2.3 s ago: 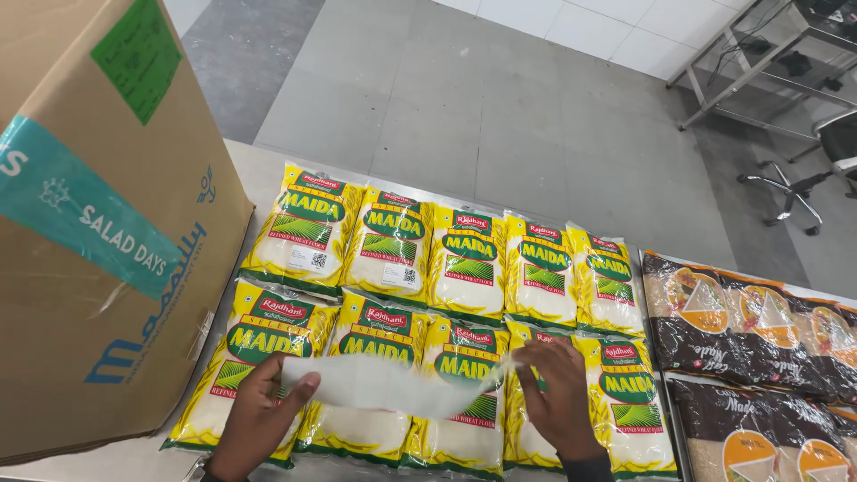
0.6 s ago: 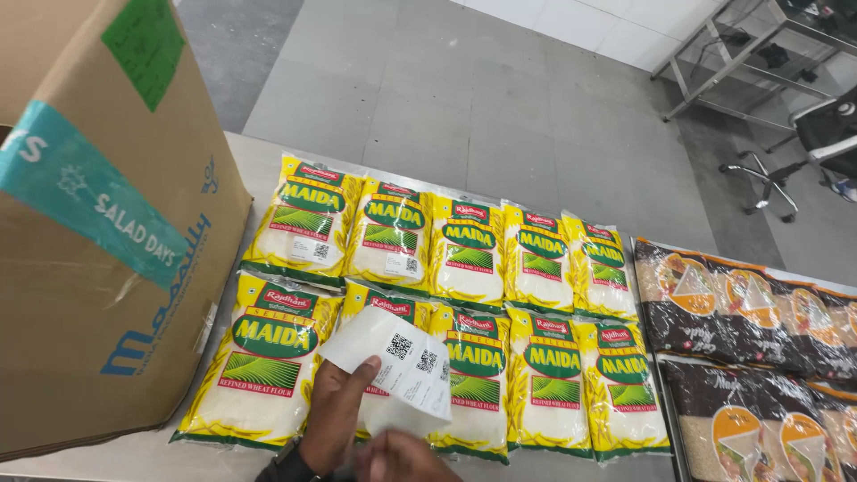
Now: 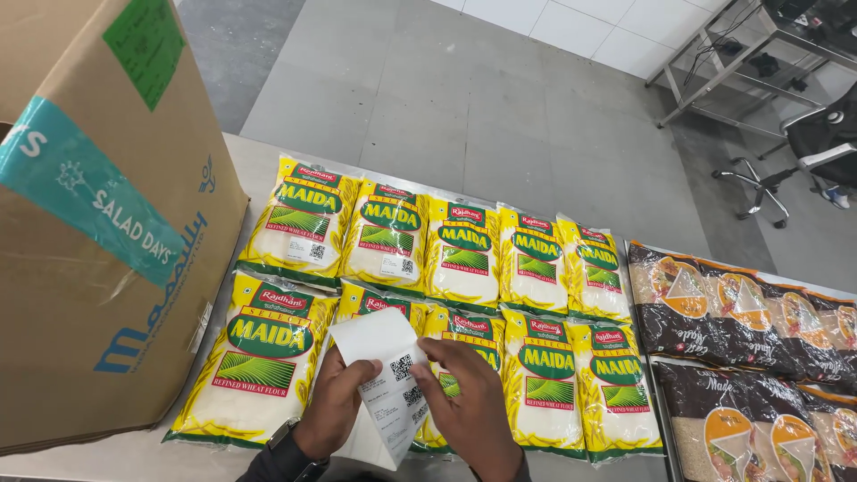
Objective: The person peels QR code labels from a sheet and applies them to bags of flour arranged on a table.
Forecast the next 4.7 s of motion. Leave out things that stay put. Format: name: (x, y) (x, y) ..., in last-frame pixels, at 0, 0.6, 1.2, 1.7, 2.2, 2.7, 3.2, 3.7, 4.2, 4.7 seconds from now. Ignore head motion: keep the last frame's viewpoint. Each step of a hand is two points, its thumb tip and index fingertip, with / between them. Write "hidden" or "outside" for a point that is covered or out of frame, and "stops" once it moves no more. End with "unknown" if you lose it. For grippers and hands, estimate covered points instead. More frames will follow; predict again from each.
white strip of QR code labels: (384, 382) (380, 383) (376, 379) (360, 361) (352, 353) (341, 354) (317, 388) (305, 333) stops
white QR code label: (388, 374) (383, 377) (380, 377) (384, 380) (383, 388) (440, 446) (462, 319) (474, 301) (477, 293) (479, 288)
left hand: (373, 365)/(389, 337) (371, 368)/(387, 348) (371, 366)/(385, 348) (373, 351)/(388, 342) (363, 339)/(378, 332) (363, 353)/(374, 347) (426, 422)/(406, 387) (428, 354)/(418, 349) (464, 287)/(461, 287) (466, 283)/(463, 285)
right hand: (417, 369)/(424, 343) (413, 368)/(418, 349) (409, 370)/(417, 360) (415, 369)/(418, 363) (407, 411)/(407, 404) (460, 409)/(461, 404) (479, 320)/(491, 319) (481, 300)/(491, 295) (490, 294)/(498, 286) (493, 290)/(494, 289)

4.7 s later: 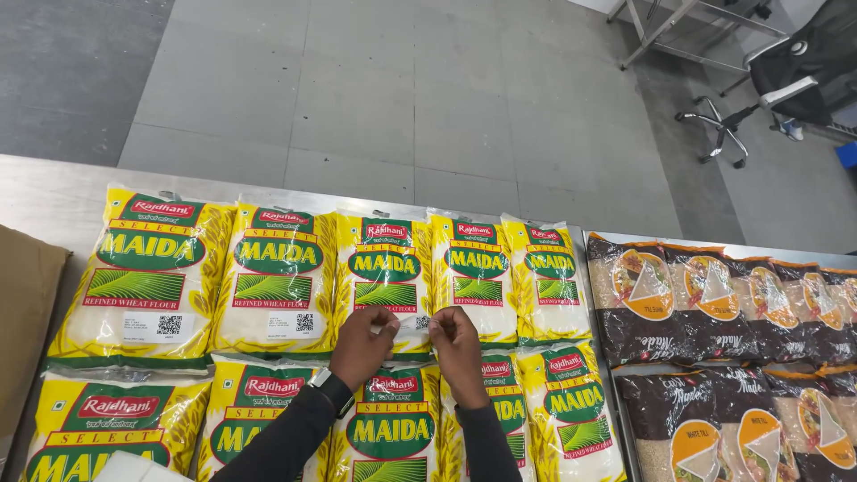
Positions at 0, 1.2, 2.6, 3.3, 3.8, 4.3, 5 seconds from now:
left hand: (395, 323)/(393, 323) (392, 321)/(371, 311) (390, 321)/(365, 306) (378, 321)/(365, 303) (393, 352)/(388, 312) (401, 415)/(381, 372) (370, 450)/(346, 389)
right hand: (430, 324)/(431, 322) (430, 323)/(452, 316) (428, 319)/(446, 322) (443, 321)/(463, 318) (396, 349)/(431, 314) (419, 340)/(439, 318) (365, 353)/(413, 309)

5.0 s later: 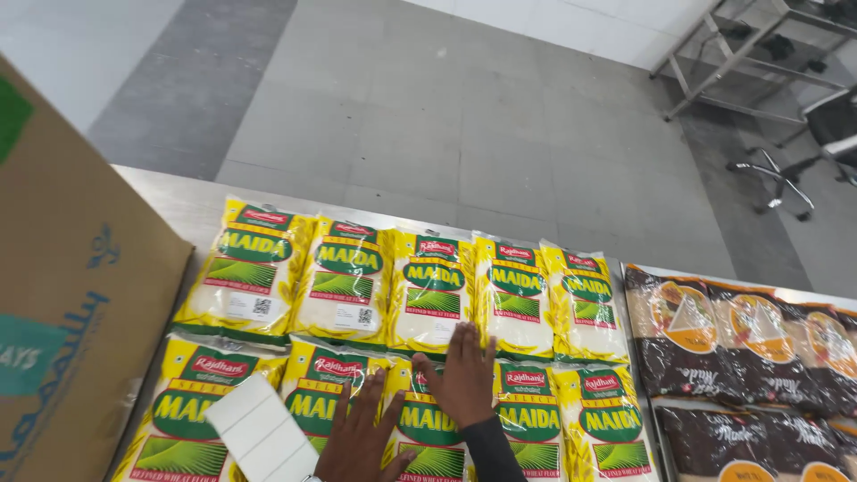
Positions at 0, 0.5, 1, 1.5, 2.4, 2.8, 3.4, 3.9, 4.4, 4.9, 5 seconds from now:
white strip of QR code labels: (265, 434) (265, 434) (265, 434) (249, 481) outside outside (560, 480) outside outside outside outside
white QR code label: hidden hidden hidden hidden hidden hidden (538, 473) outside outside stops
left hand: (414, 453)/(397, 390) outside/(346, 442) outside/(346, 442) (363, 481)/(337, 437) (467, 481)/(445, 427) outside/(505, 424) (534, 470)/(537, 448) (520, 465)/(519, 447) (498, 460)/(497, 450) (500, 465)/(505, 455) (499, 466)/(505, 456)
right hand: (414, 362)/(460, 326) (440, 401)/(466, 373) (423, 477)/(447, 425) unknown

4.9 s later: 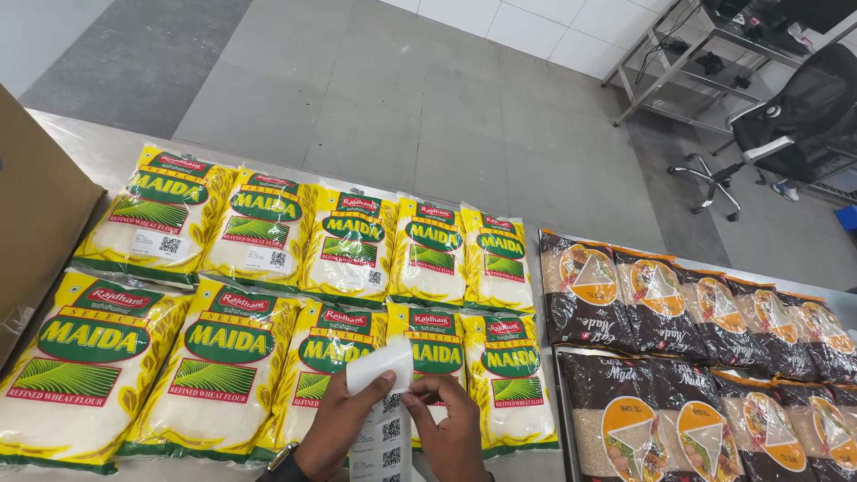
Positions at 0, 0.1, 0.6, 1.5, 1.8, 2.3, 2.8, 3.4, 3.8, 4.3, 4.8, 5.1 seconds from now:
white strip of QR code labels: (382, 415) (380, 416) (383, 417) (376, 421) (377, 411) (373, 446) (366, 421) (474, 416) stops
white QR code label: (379, 403) (378, 404) (381, 404) (389, 397) (376, 429) (410, 383) (454, 315) (449, 294) (449, 288) stops
left hand: (388, 376)/(399, 372) (386, 375)/(398, 372) (391, 376)/(397, 369) (373, 360)/(389, 361) (361, 359)/(373, 354) (360, 396)/(345, 412) (348, 365)/(301, 341) (437, 298)/(431, 295) (436, 286)/(431, 288) (435, 282)/(427, 287) stops
right hand: (406, 399)/(414, 389) (406, 399)/(413, 392) (409, 398)/(418, 385) (399, 417)/(403, 414) (405, 451)/(410, 449) (436, 385)/(449, 380) (463, 314)/(477, 313) (466, 294)/(474, 292) (466, 293)/(474, 286) (464, 288)/(479, 285) stops

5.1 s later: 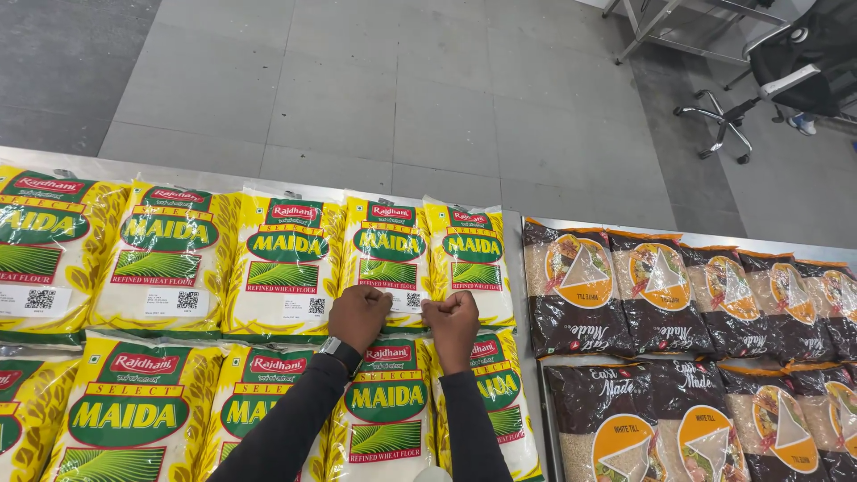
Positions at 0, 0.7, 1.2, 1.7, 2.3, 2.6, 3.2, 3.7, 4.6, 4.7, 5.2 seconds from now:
left hand: (390, 296)/(383, 304) (389, 297)/(383, 306) (388, 298)/(382, 307) (388, 298)/(382, 308) (388, 300)/(374, 308) (398, 320)/(399, 288) (392, 333)/(383, 286) stops
right hand: (427, 301)/(445, 307) (426, 301)/(447, 307) (427, 301)/(449, 308) (428, 302)/(450, 308) (425, 302)/(448, 304) (411, 319)/(419, 292) (403, 334)/(427, 301) (395, 330)/(425, 299) stops

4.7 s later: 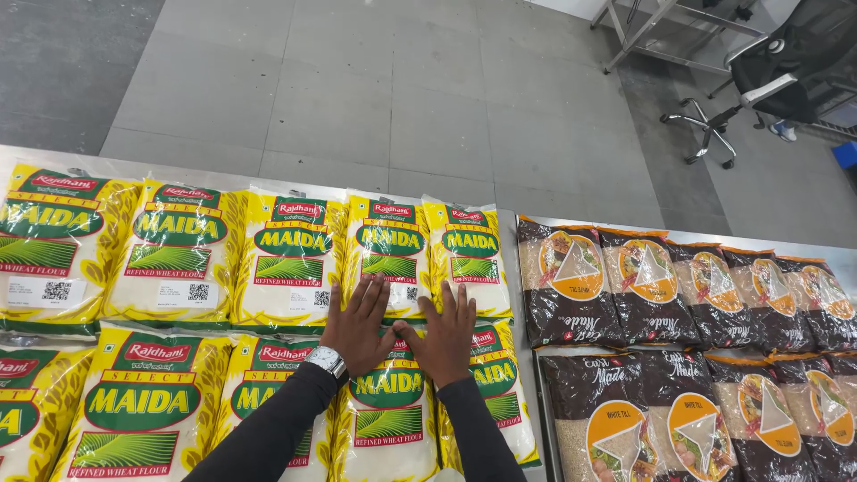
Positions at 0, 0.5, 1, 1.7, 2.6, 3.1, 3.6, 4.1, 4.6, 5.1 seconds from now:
white strip of QR code labels: hidden hidden hidden hidden hidden hidden (399, 456) (389, 429) (370, 470) outside
left hand: (394, 330)/(383, 284) (394, 331)/(383, 286) (394, 332)/(384, 286) (397, 338)/(392, 290) (410, 406)/(400, 360) (427, 467)/(435, 452) (378, 440)/(381, 422) (316, 380)/(310, 355) (340, 448)/(345, 413) (351, 467)/(358, 447)
right hand: (395, 327)/(425, 300) (395, 326)/(428, 299) (397, 326)/(429, 297) (397, 323)/(419, 287) (430, 315)/(435, 316) (440, 312)/(441, 311) (463, 388)/(466, 361) (405, 464)/(412, 418) outside/(385, 430) (378, 472)/(383, 437)

